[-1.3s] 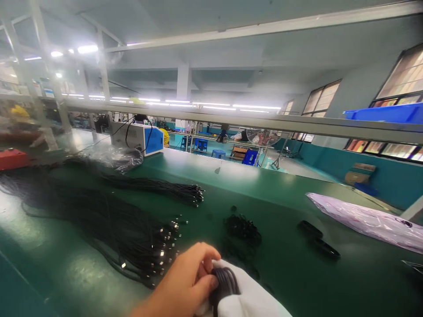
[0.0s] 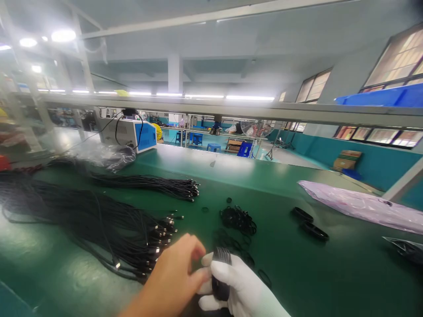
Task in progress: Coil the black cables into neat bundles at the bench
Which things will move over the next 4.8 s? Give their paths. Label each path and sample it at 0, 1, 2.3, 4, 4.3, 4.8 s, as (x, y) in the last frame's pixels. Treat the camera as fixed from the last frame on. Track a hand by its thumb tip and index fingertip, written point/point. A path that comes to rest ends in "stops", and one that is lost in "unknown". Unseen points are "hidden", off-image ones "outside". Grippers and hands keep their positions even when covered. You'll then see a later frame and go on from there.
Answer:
black coiled cable: (221, 273) (238, 255) (236, 262) (233, 271) (229, 271) (224, 270)
left hand: (203, 280)/(208, 267) (198, 248)/(202, 243) (205, 286)/(208, 285) (219, 266)/(242, 257) (213, 253)/(235, 252) (220, 250)/(229, 244)
right hand: (212, 268)/(204, 269) (228, 253)/(223, 248) (222, 274)/(226, 268) (238, 257)/(223, 260) (236, 260)/(223, 262) (226, 240)/(208, 258)

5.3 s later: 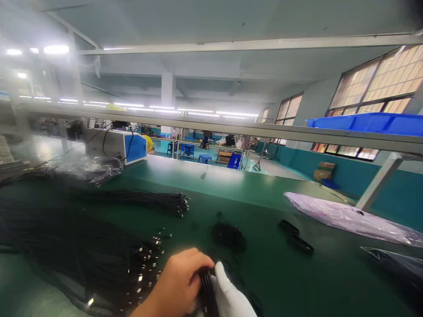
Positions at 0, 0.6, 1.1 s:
left hand: (194, 278)/(215, 269) (194, 269)/(203, 263) (202, 290)/(197, 292)
right hand: (217, 258)/(195, 281) (215, 289)/(197, 278) (209, 302)/(191, 281)

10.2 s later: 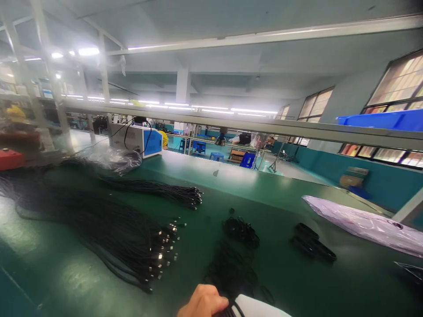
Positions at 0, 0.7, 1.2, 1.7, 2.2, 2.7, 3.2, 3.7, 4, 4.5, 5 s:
black coiled cable: hidden hidden (222, 292) (224, 296) (219, 293) (234, 280) (239, 271) (236, 272) (234, 274) (231, 279) (223, 283)

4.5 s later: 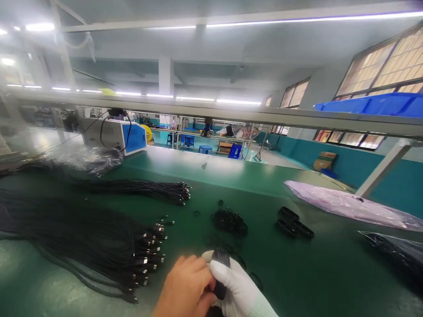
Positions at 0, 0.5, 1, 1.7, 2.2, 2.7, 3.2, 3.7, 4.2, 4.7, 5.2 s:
black coiled cable: (220, 273) (211, 279) (213, 280) (225, 268) (230, 267) (236, 265) (209, 286) (234, 284) (223, 283) (212, 277) (209, 272)
left hand: (206, 295)/(209, 295) (198, 265)/(203, 271) (199, 268)/(206, 272) (194, 265)/(191, 269) unknown
right hand: (214, 261)/(207, 256) (199, 294)/(196, 282) (201, 300)/(197, 288) (215, 260)/(211, 253) unknown

